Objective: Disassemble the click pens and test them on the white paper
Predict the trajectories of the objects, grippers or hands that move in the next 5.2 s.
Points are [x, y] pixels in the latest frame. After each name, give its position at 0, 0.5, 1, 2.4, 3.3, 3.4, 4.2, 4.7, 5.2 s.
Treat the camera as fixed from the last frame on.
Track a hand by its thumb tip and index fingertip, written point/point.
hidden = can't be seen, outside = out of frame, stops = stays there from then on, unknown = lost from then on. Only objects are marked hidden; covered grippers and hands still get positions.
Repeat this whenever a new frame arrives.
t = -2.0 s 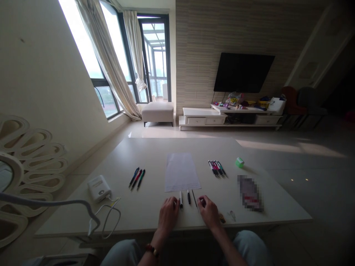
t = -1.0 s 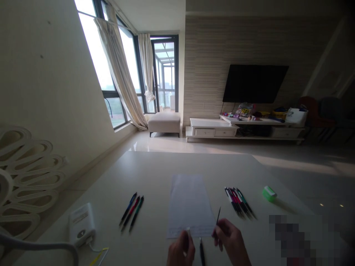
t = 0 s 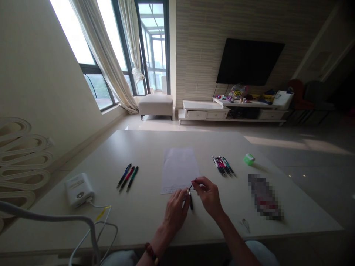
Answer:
black upper pen section with silver end: [191, 202] [191, 202] [191, 199] [192, 205] [192, 205] [192, 205] [196, 186] stops
thin ink refill: [191, 187] [186, 190] [177, 184] [186, 193] [186, 195] [185, 196] [188, 193] stops
left hand: [188, 197]/[190, 193] [184, 197]/[187, 192] [176, 192]/[178, 197] [184, 200]/[188, 204] [184, 201]/[189, 202] [184, 200]/[189, 202] [184, 201]/[188, 206] stops
right hand: [195, 184]/[193, 185] [188, 189]/[189, 192] [188, 205]/[186, 197] [191, 191]/[193, 183] [187, 194]/[189, 188] [187, 195]/[188, 188] [198, 186]/[196, 183] stops

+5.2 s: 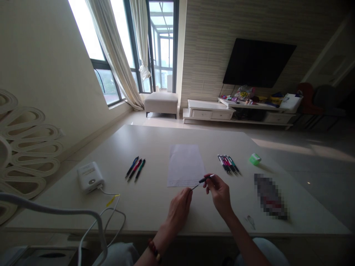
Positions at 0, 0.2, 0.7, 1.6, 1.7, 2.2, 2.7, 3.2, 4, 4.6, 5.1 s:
white pen barrel with black grip: hidden hidden hidden hidden hidden hidden hidden [193, 185] [228, 182] [214, 179] [219, 180]
black upper pen section with silver end: [206, 179] [206, 180] [197, 189] [198, 191] [198, 190] [197, 191] [198, 191] [203, 192] [238, 170] [226, 174] [227, 178]
left hand: [191, 193]/[193, 199] [191, 194]/[194, 199] [191, 196]/[193, 193] [191, 196]/[193, 194] [191, 196]/[193, 193] [191, 197]/[194, 194] [191, 195]/[193, 194] [188, 185]/[197, 187] [197, 201]/[200, 190] stops
right hand: [207, 179]/[205, 178] [206, 181]/[204, 179] [195, 190]/[197, 194] [200, 188]/[202, 197] [200, 189]/[202, 197] [200, 188]/[202, 198] [201, 185]/[206, 199] [193, 193]/[189, 190] [240, 167]/[236, 175] [218, 169]/[213, 177] [213, 178]/[210, 181]

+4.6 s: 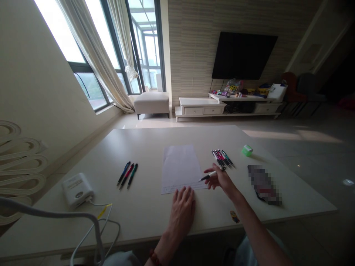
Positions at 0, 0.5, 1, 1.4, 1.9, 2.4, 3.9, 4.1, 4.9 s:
white pen barrel with black grip: [207, 177] [212, 177] [212, 176] [213, 175] [223, 165] [230, 159] [231, 163] stops
black upper pen section with silver end: [219, 171] [221, 174] [219, 173] [215, 165] [221, 158] [226, 153] stops
green click pen barrel: [133, 175] [133, 175] [133, 175] [133, 175] [133, 175] [133, 175] [181, 188] [186, 191] [182, 193]
black upper pen section with silver end: [136, 167] [136, 167] [136, 167] [136, 167] [136, 167] [136, 167] [189, 189] [190, 191] [186, 194]
left hand: [192, 201]/[196, 191] [192, 201]/[195, 191] [192, 201]/[195, 191] [192, 201]/[195, 191] [191, 201]/[195, 191] [192, 201]/[195, 191] [183, 192]/[186, 181] [183, 194]/[187, 192] [175, 196]/[182, 195]
right hand: [212, 166]/[207, 174] [208, 175]/[205, 178] [207, 175]/[206, 180] [209, 174]/[210, 164] [223, 163]/[227, 151] [232, 159]/[231, 157] [189, 190]/[188, 195] [190, 187]/[189, 200] [186, 190]/[188, 202]

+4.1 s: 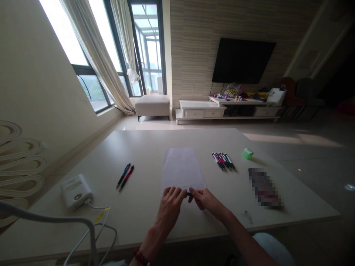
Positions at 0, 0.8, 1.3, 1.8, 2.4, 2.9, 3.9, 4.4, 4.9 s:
green click pen barrel: [186, 194] [182, 196] [183, 194] [183, 193] [180, 194] [180, 195] [184, 196] [178, 197] hidden
black upper pen section with silver end: [190, 194] [186, 198] [188, 194] [186, 194] [188, 190] [186, 193] [192, 185] [211, 190] [204, 196]
thin ink refill: hidden hidden hidden hidden hidden hidden [187, 192] [184, 185] [182, 171]
left hand: [183, 197]/[188, 195] [175, 199]/[182, 198] [177, 197]/[184, 193] [178, 197]/[184, 192] [179, 196]/[183, 194] [179, 198]/[183, 195] [185, 195]/[188, 200] [183, 192]/[184, 199] [181, 177]/[183, 182]
right hand: [190, 190]/[189, 203] [186, 192]/[188, 205] [189, 187]/[191, 201] [187, 186]/[191, 200] [184, 190]/[186, 199] [188, 191]/[188, 191] [196, 181]/[197, 176] [208, 184]/[207, 182] [200, 189]/[199, 186]

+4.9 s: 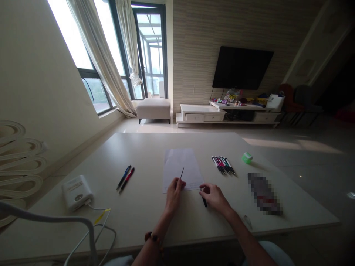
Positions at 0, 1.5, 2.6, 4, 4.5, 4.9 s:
black upper pen section with silver end: [204, 199] [193, 197] stops
thin ink refill: [182, 174] [190, 191] [189, 191] [198, 200] stops
left hand: [182, 179]/[183, 184] [191, 197]/[191, 206] [189, 196]/[189, 203] [189, 193]/[188, 191] outside unknown
right hand: [200, 192]/[199, 189] [194, 195]/[192, 200] [196, 194]/[197, 199] [201, 191]/[200, 195] outside unknown

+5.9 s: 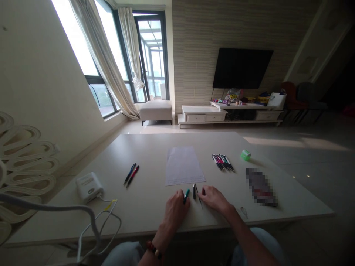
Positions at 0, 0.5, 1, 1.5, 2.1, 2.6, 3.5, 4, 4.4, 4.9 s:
green click pen barrel: [186, 195] [182, 192] [187, 195] [190, 195] [192, 190] hidden hidden hidden hidden hidden
black upper pen section with silver end: [194, 192] [194, 192] [194, 192] [194, 192] [194, 192] [194, 193] [182, 187] stops
thin ink refill: [197, 192] [197, 191] [208, 175] [199, 185] [194, 185] [182, 181] [192, 186] [193, 185] [191, 189] [192, 186]
left hand: [186, 199]/[185, 200] [183, 197]/[183, 201] [188, 202]/[189, 205] [190, 204]/[191, 206] [195, 190]/[197, 189] [182, 188]/[186, 193] [190, 193]/[192, 199] [190, 193]/[193, 200] [191, 193]/[194, 196] [191, 194]/[194, 197]
right hand: [199, 193]/[202, 197] [199, 197]/[201, 199] [204, 179]/[201, 183] [197, 189]/[195, 189] [195, 186]/[194, 186] [197, 192]/[195, 186] [200, 178]/[200, 177] [199, 179]/[198, 179] [194, 185]/[194, 176] [195, 184]/[194, 178]

